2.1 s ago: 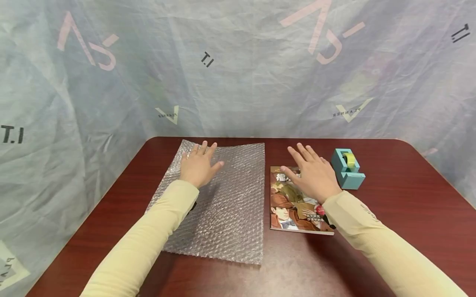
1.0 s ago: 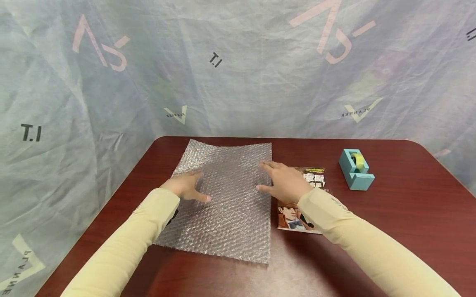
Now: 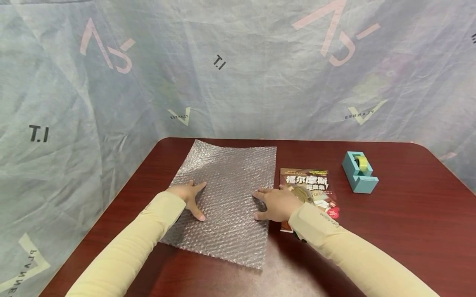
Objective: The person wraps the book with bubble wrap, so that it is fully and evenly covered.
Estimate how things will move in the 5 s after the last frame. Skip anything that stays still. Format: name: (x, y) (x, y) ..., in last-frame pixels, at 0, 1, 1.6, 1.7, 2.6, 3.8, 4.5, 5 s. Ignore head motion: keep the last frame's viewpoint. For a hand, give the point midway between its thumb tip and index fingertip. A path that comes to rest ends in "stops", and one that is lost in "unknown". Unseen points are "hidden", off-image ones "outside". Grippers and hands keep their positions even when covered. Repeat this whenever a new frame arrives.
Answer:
left hand: (204, 200) (203, 199) (203, 199) (204, 198) (184, 179) (184, 180) (214, 172) (239, 173)
right hand: (254, 205) (253, 215) (253, 214) (253, 214) (259, 205) (263, 203) (282, 187) (305, 179)

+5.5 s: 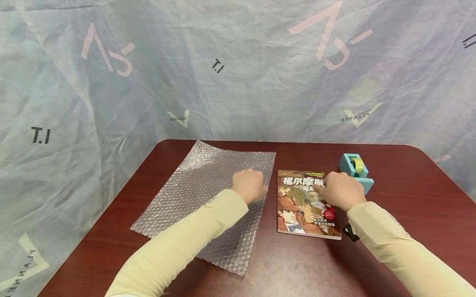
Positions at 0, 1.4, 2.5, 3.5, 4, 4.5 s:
illustrated paperback book: (306, 202) (305, 202) (307, 196) (305, 195) (306, 194) (301, 190)
left hand: (262, 187) (289, 199) (284, 194) (283, 195) (285, 193) (279, 185)
right hand: (321, 195) (326, 205) (328, 204) (328, 197) (328, 195) (323, 191)

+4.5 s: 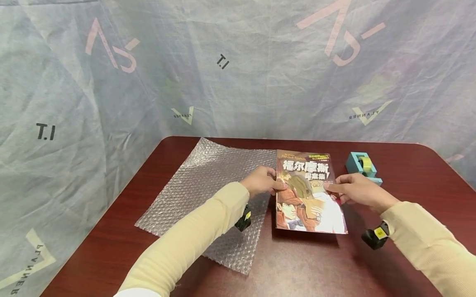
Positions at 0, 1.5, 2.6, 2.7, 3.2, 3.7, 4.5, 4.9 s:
illustrated paperback book: (307, 190) (243, 174) (219, 182) (219, 182) (219, 187) (219, 189) stops
left hand: (285, 185) (223, 170) (199, 178) (198, 179) (200, 187) stops
right hand: (330, 191) (263, 173) (238, 180) (237, 180) (240, 182) (240, 183) (241, 185) (240, 187)

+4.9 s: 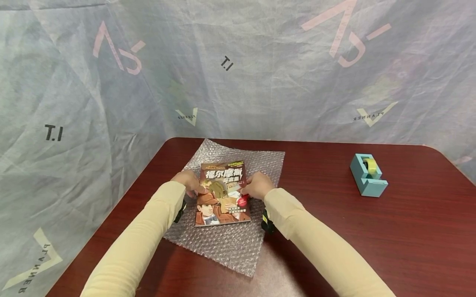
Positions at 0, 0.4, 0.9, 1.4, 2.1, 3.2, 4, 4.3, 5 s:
right hand: (244, 188) (242, 190) (243, 192) (250, 186) (256, 196) stops

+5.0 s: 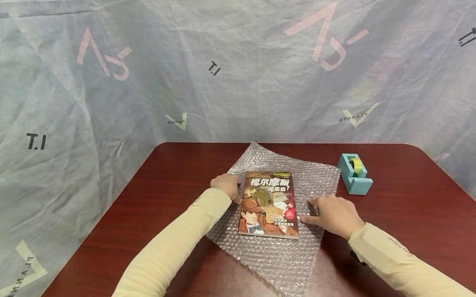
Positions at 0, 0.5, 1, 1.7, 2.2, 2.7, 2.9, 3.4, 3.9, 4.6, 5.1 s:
left hand: (241, 192) (241, 191) (240, 192) (240, 194) (244, 206) (248, 247) (244, 256) (243, 255) (248, 249) (247, 230) (250, 222)
right hand: (306, 213) (305, 213) (306, 216) (309, 213) (312, 222) (311, 245) (309, 251) (309, 246) (308, 244) (301, 227) (303, 226)

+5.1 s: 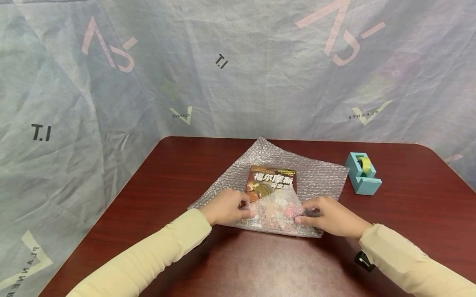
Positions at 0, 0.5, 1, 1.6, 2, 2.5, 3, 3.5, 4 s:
left hand: (250, 216) (252, 213) (254, 213) (268, 215) (272, 222) (278, 224) stops
right hand: (301, 223) (296, 215) (295, 215) (295, 215) (296, 215) (319, 196) (341, 192) (330, 186) (316, 183)

